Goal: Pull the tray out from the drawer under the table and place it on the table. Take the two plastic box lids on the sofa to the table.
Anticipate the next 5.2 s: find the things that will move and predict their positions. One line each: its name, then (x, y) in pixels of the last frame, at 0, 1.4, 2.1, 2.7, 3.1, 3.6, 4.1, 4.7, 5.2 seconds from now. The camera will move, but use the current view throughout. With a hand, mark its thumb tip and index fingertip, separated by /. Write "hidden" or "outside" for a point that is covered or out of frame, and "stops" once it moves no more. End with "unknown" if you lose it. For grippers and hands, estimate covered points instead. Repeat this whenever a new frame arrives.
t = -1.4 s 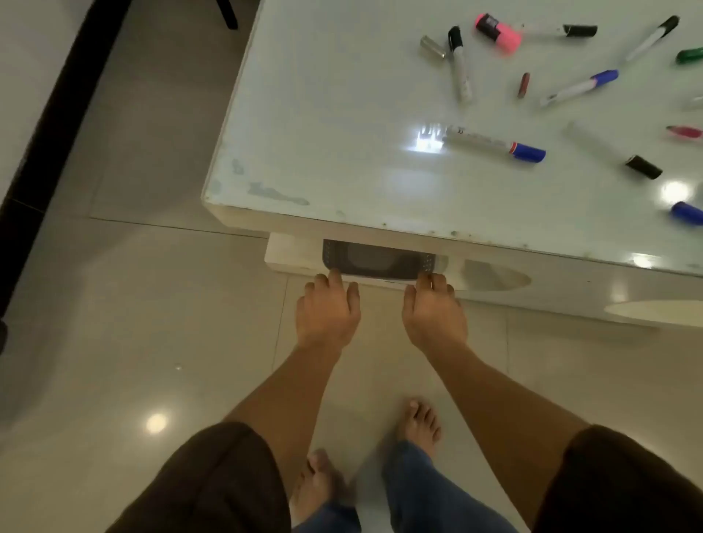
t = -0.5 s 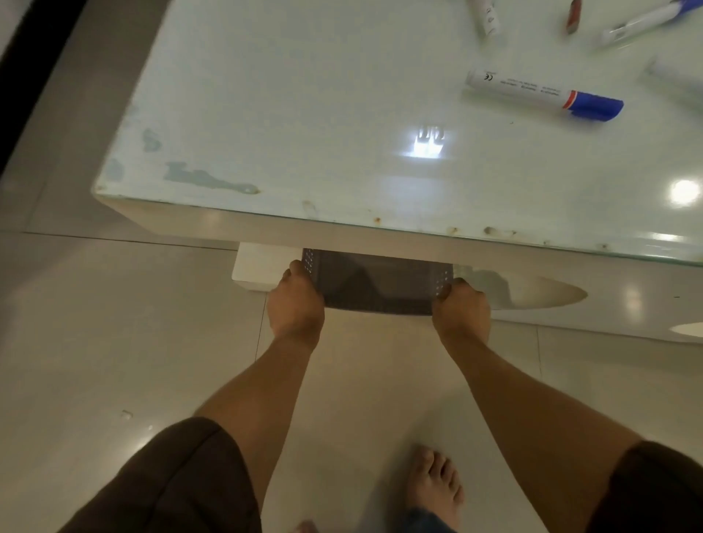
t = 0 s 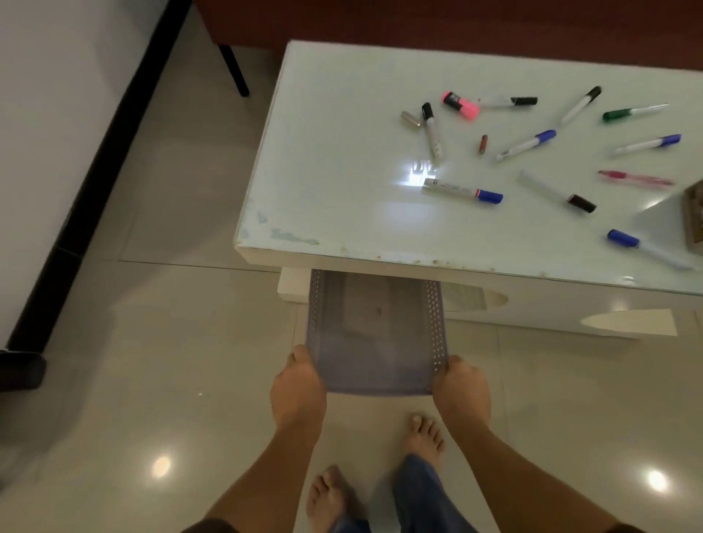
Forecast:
grey perforated plastic tray: (377, 327) (401, 193) (356, 156) (358, 161) (357, 169) stops
left hand: (304, 367)/(307, 362) (267, 288)/(271, 288) (269, 176)/(271, 181) (284, 165)/(269, 167) outside unknown
right hand: (449, 369)/(444, 372) (595, 301)/(570, 317) (436, 180)/(433, 191) (429, 159)/(431, 177) outside/(420, 34) unknown

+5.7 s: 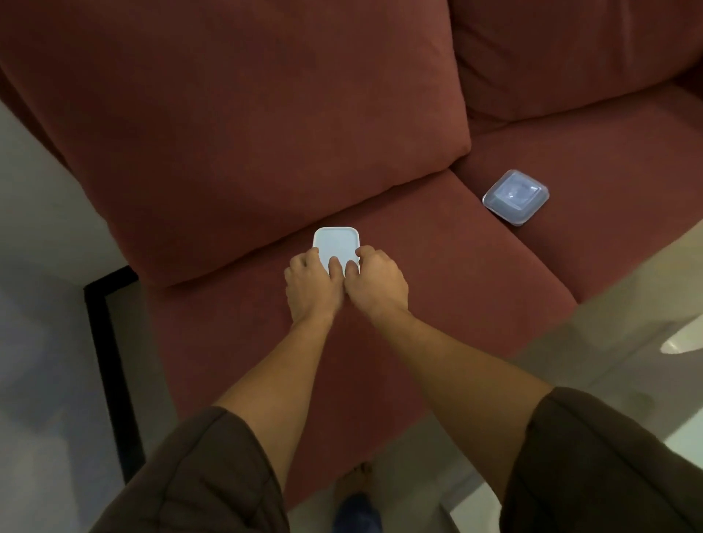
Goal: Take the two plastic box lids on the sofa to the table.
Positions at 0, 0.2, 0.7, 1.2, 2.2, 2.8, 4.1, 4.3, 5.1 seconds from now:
teal box with white lid: (336, 247) (336, 250) (392, 220) outside outside hidden hidden hidden outside
blue-grey square plastic box: (515, 198) (515, 198) (515, 198) (515, 198) (515, 198) (515, 198) (571, 186) (682, 191) outside
left hand: (330, 259)/(313, 250) (327, 257)/(309, 249) (377, 223)/(366, 213) outside outside outside (592, 155)/(569, 170) (693, 170)/outside outside
right hand: (352, 261)/(360, 251) (350, 261)/(361, 255) (402, 225)/(419, 228) outside outside outside (585, 174)/(592, 170) (685, 181)/outside outside

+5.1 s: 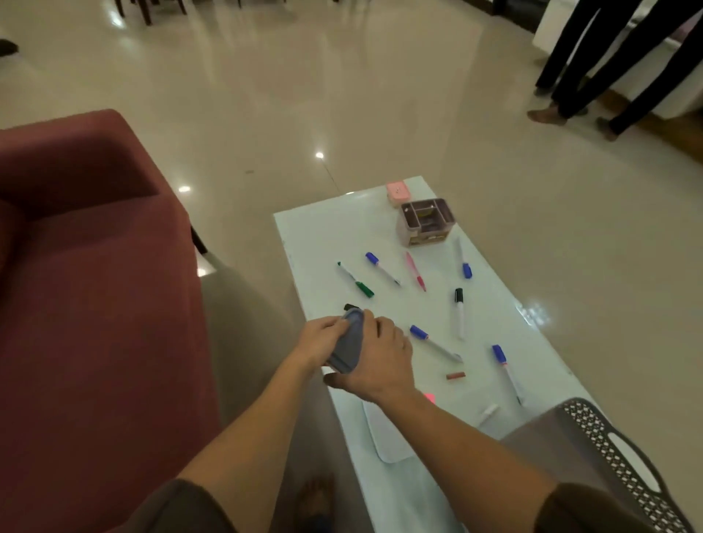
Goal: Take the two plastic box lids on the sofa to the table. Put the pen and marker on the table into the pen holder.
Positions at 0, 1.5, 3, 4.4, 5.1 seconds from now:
teal box with white lid: (390, 434) (387, 410) hidden (414, 402) (414, 402)
blue-grey square plastic box: (347, 341) (363, 352) stops
brown compartment pen holder: (425, 221) (425, 221) (427, 215) (442, 292) (548, 316)
left hand: (347, 322)/(353, 330) (372, 431)/(357, 387) (425, 212)/(414, 212) (436, 279)/(429, 277) (532, 301)/(530, 300)
right hand: (322, 376)/(364, 316) (379, 432)/(417, 383) (445, 211)/(442, 214) (445, 302)/(448, 305) (554, 331)/(553, 334)

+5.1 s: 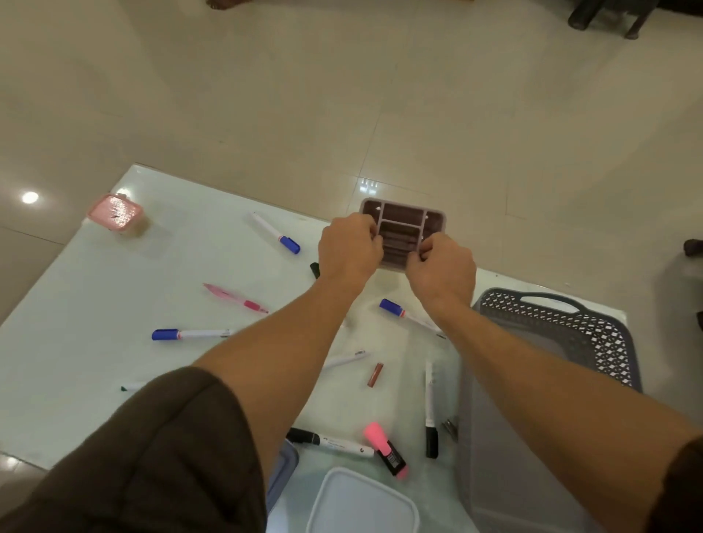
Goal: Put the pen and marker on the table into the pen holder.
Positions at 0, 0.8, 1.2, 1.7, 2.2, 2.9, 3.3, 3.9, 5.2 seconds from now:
brown compartment pen holder: (401, 233) (415, 288) stops
blue-capped marker with red band: (411, 316) (411, 316) (411, 316) (384, 356) (396, 341) (493, 263) (479, 277) (468, 275) (453, 269)
blue-capped white marker: (343, 359) (343, 359) (343, 359) (356, 357) (370, 354) (375, 274) hidden hidden (400, 241)
black-capped white marker: (431, 410) (431, 410) (431, 410) (431, 410) (431, 410) (431, 410) (431, 410) (431, 410) (432, 374)
left hand: (378, 236)/(375, 235) (391, 282)/(384, 280) (398, 281)/(386, 276) (362, 357)/(344, 346) (361, 354)/(355, 344) (392, 268)/(391, 267) (401, 267)/(398, 264) (391, 263)/(390, 253) (328, 269)/(323, 279)
right hand: (421, 252)/(422, 255) (430, 315)/(429, 313) (425, 309)/(430, 308) (406, 362)/(394, 347) (395, 341)/(394, 330) (497, 258)/(515, 242) (484, 273)/(495, 265) (475, 271)/(481, 266) (430, 345)/(426, 352)

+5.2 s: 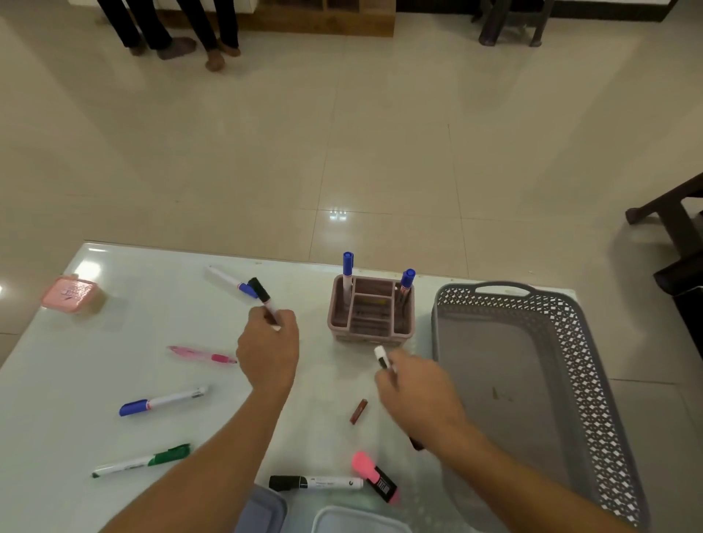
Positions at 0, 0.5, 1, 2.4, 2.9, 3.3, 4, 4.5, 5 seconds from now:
black-capped white marker: (266, 303) (346, 276) (338, 283) (344, 272) stops
black-capped white marker: (395, 390) (403, 310) (404, 300) (414, 281) stops
blue-capped white marker: (164, 400) (164, 400) (164, 400) (105, 399) (91, 356) (139, 436) (324, 284) (334, 284) (340, 288)
blue-capped white marker: (233, 281) (233, 281) (233, 281) (217, 282) (215, 291) (223, 307) (411, 279) (426, 281) (407, 296)
left hand: (283, 308)/(280, 319) (352, 276)/(345, 276) (349, 275)/(338, 275) (153, 399)/(140, 387) (128, 354)/(123, 342) (168, 439)/(167, 426) (332, 266)/(327, 273) (336, 274)/(324, 282) (350, 281)/(327, 292)
right hand: (389, 362)/(388, 370) (410, 312)/(419, 299) (409, 300)/(416, 283) (241, 285)/(253, 274) (228, 288)/(233, 283) (226, 275)/(226, 270) (416, 259)/(421, 245) (424, 262)/(428, 252) (408, 288)/(420, 283)

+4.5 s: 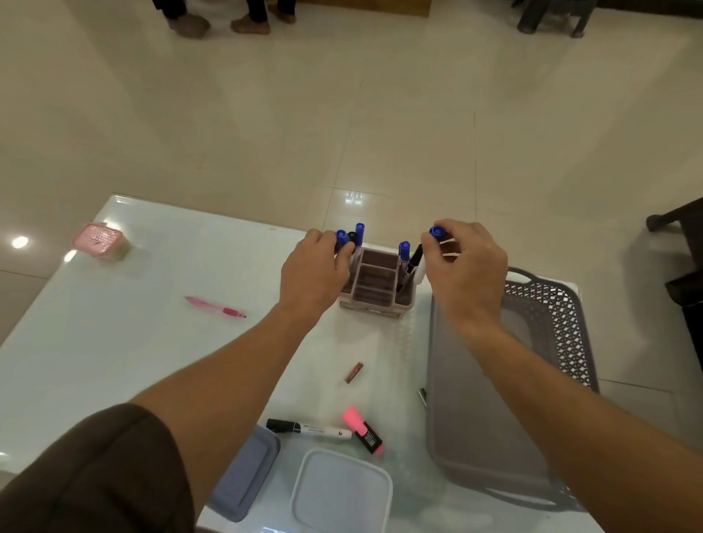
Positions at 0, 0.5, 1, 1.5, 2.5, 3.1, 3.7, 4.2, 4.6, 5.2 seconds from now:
blue-capped white marker: (428, 253) (410, 270) stops
thick black-capped marker: (309, 430) (309, 430) (309, 430) (295, 405) (392, 296) (418, 270) (401, 271) stops
black-capped white marker: (216, 413) (216, 413) (216, 413) (240, 403) (263, 339) (346, 247) (342, 269) stops
green-capped white marker: (135, 409) (135, 409) (135, 409) (135, 409) (135, 409) (135, 409) (135, 409) (158, 416) (97, 365) (306, 236)
left hand: (345, 241)/(333, 249) (358, 250)/(335, 259) (121, 408)/(117, 432) (235, 396)/(215, 393) (265, 325)/(257, 339) (352, 249)/(341, 250) (174, 324)/(175, 338) (164, 426)/(173, 404) (103, 374)/(95, 363) (318, 235)/(305, 201)
right hand: (428, 234)/(433, 226) (412, 262)/(423, 259) (288, 415)/(291, 399) (295, 404)/(296, 396) (402, 285)/(404, 283) (414, 267)/(420, 270) (394, 303)/(399, 304) (349, 347)/(347, 344) (383, 346)/(379, 347) (410, 332)/(404, 324)

